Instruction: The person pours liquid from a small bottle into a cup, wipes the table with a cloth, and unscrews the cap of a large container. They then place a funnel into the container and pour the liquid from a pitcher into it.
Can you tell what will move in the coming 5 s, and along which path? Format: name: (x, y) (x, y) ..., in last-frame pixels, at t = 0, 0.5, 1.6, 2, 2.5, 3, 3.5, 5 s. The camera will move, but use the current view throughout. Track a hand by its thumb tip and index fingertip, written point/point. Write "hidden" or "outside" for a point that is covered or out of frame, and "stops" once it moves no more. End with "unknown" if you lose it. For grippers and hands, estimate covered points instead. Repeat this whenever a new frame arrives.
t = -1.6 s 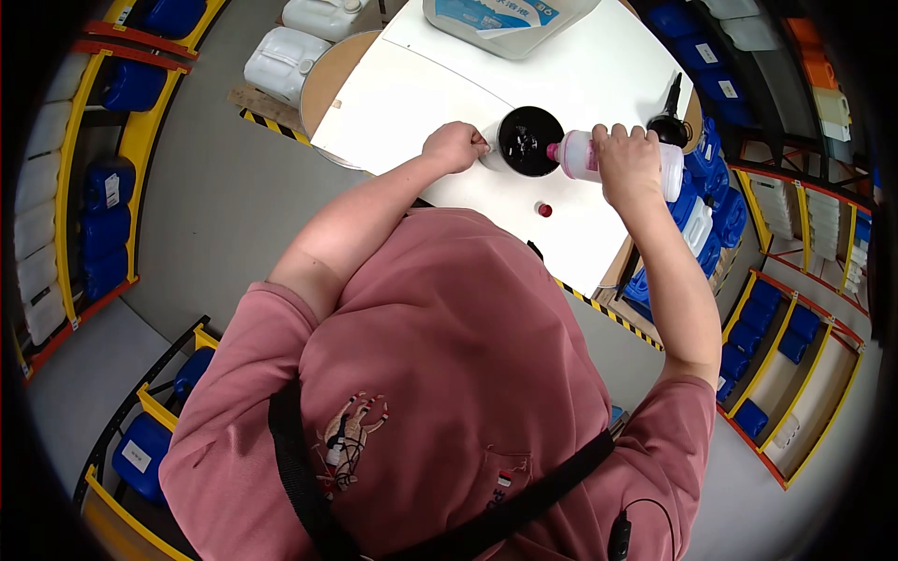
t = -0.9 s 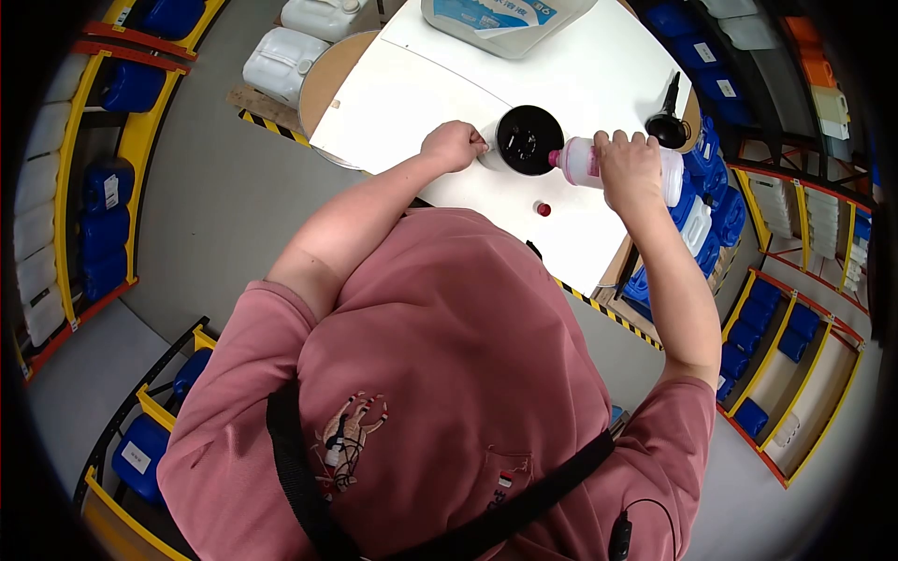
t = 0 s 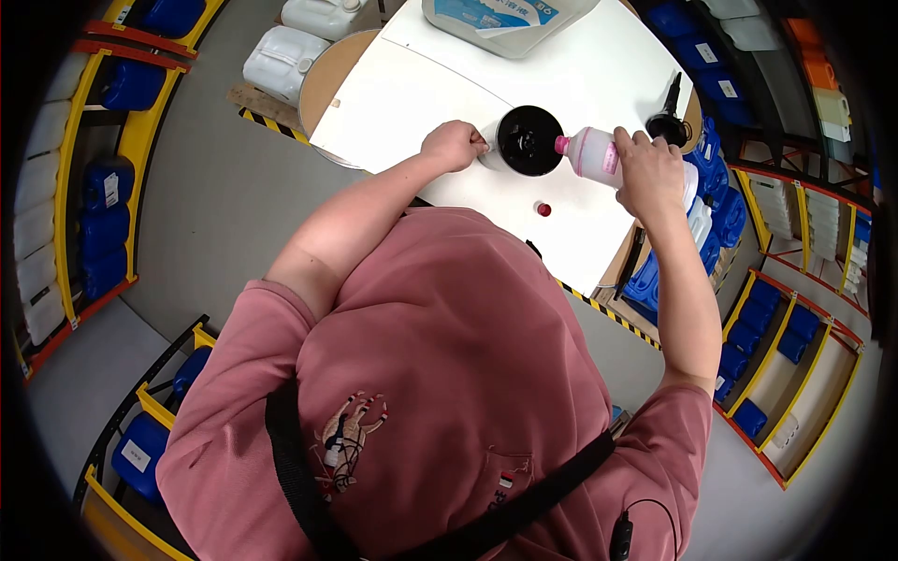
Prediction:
small white bottle with pink neck: (627, 165) (604, 176) (615, 175) (618, 169) (613, 164) (606, 164) stops
right hand: (635, 179)/(626, 145) (608, 210)/(615, 157) (622, 185)/(615, 156) (617, 167)/(607, 143) (605, 162)/(600, 137) (597, 162)/(591, 135) (597, 160)/(591, 134) (609, 163)/(602, 140)

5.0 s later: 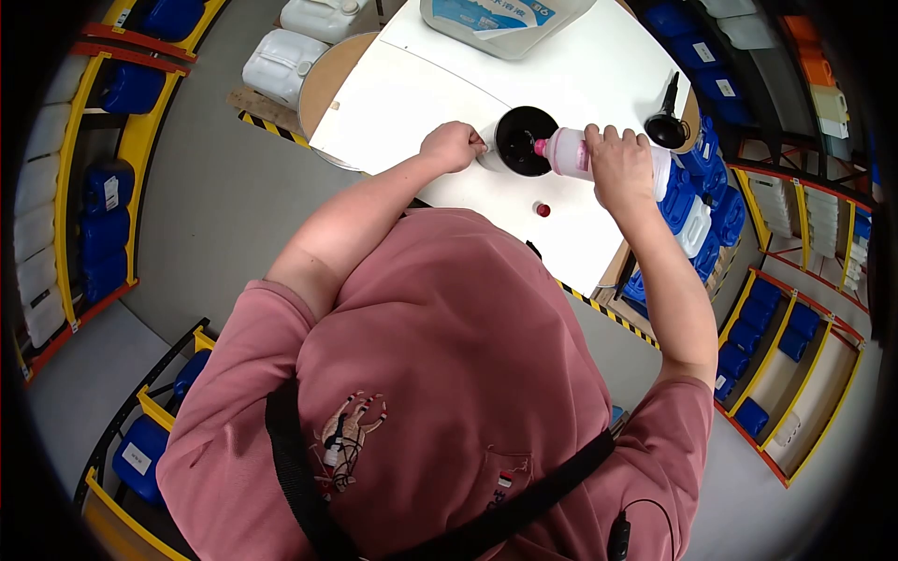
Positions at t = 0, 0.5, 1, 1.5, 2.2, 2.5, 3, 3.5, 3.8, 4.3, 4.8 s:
small white bottle with pink neck: (605, 160) (605, 167) (593, 172) (550, 218) (490, 216) (460, 232) (463, 258) (464, 324) (455, 361) (477, 382) (492, 382)
red bottle cap: (543, 209) (543, 209) (543, 209) (543, 209) (543, 209) (543, 209) (547, 230) (523, 355) (507, 413) (529, 436) (543, 418)
left hand: (484, 150)/(475, 152) (484, 149)/(475, 151) (486, 149)/(477, 147) (532, 227)/(543, 177) (533, 249)/(514, 203) (506, 261)/(486, 220) (506, 296)/(484, 251) (475, 373)/(466, 325) (458, 407)/(459, 371) (475, 428)/(495, 404) (491, 426)/(517, 408)
right hand: (608, 164)/(601, 140) (603, 163)/(597, 143) (595, 204)/(609, 159) (528, 236)/(574, 208) (520, 262)/(552, 222) (545, 231)/(563, 208) (542, 239)/(551, 227) (518, 369)/(533, 349) (505, 423)/(513, 413) (527, 445)/(535, 438) (569, 448)/(558, 427)

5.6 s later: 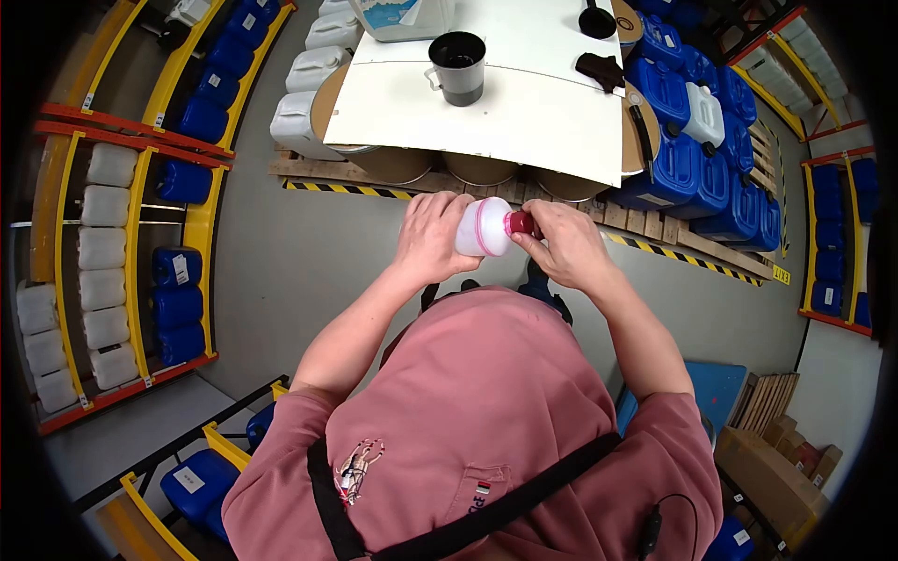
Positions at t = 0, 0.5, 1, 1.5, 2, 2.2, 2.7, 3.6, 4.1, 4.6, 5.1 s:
small white bottle with pink neck: (470, 227) (543, 141) (579, 15) (569, 18) stops
red bottle cap: (522, 223) (578, 112) outside outside stops
dark brown cloth: (600, 70) (600, 70) (600, 70) (600, 70) (580, 76) (534, 73) (518, 99) (585, 90) (548, 69) (495, 49) (537, 119)
left hand: (472, 255)/(471, 201) (507, 189)/(485, 145) (467, 183)/(454, 185) (480, 183)/(469, 184) (475, 200)/(465, 203) (470, 210)/(461, 215) (461, 229)/(455, 234) (456, 222)/(451, 226) (460, 215)/(455, 219) (465, 213)/(459, 217) (469, 208)/(460, 211)
right hand: (517, 235)/(533, 221) (570, 117)/(583, 109) outside (577, 6)/outside (583, 92)/(581, 72) (548, 85)/(536, 67) (530, 116)/(521, 101) (583, 89)/(583, 76) (549, 76)/(555, 63) (500, 52)/(497, 40) (554, 125)/(534, 107)

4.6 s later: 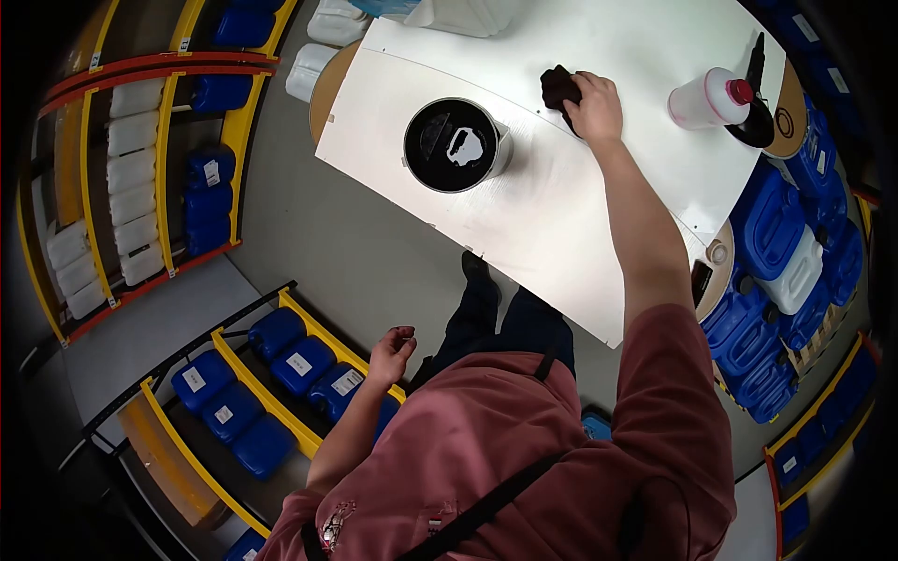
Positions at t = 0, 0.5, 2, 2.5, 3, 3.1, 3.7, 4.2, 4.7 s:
dark brown cloth: (561, 93) (557, 251) (557, 296) (539, 326) (563, 311) (569, 299) (622, 265) (665, 224) (676, 171)
left hand: (411, 339)/(411, 330) (417, 336)/(415, 324) (513, 357)/(525, 319) (518, 335)/(519, 304) (521, 292)/(524, 284) (530, 294)/(534, 287) (529, 253)/(562, 256) (504, 279)/(509, 268) (435, 310)/(440, 305)
right hand: (566, 104)/(571, 79) (574, 265)/(559, 235) (546, 304)/(541, 293) (534, 323)/(524, 306) (536, 327)/(545, 288) (541, 316)/(549, 280) (600, 278)/(600, 253) (670, 211)/(684, 194) (646, 179)/(687, 157)

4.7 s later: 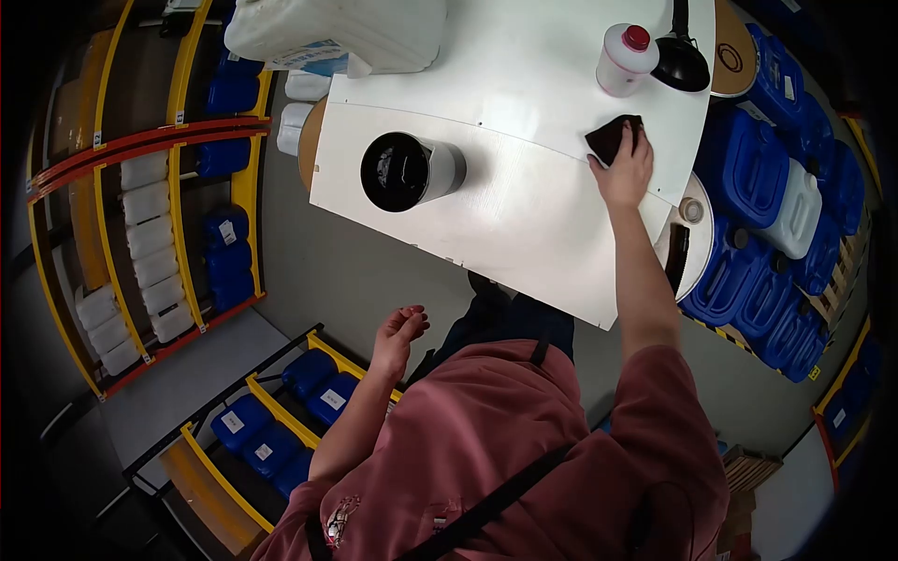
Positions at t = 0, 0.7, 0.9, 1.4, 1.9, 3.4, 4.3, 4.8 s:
dark brown cloth: (613, 139) (582, 208) (616, 220) (610, 230) (603, 233) stops
large white jerrycan with blue label: (341, 32) (341, 32) (341, 32) (341, 32) (341, 32) (244, 152) (264, 159) (256, 167)
left hand: (415, 313)/(421, 309) (401, 317)/(406, 313) (399, 315)/(406, 312) (375, 285)/(381, 283) (297, 177)/(303, 171) (205, 161)/(206, 142) (224, 178)/(225, 158) (221, 176)/(221, 162)
right hand: (592, 156)/(624, 122) (589, 235)/(578, 197) (615, 245)/(618, 206) (585, 238)/(605, 209) (462, 270)/(476, 253) (392, 280)/(405, 264) (237, 182)/(245, 166) (234, 171)/(245, 158)

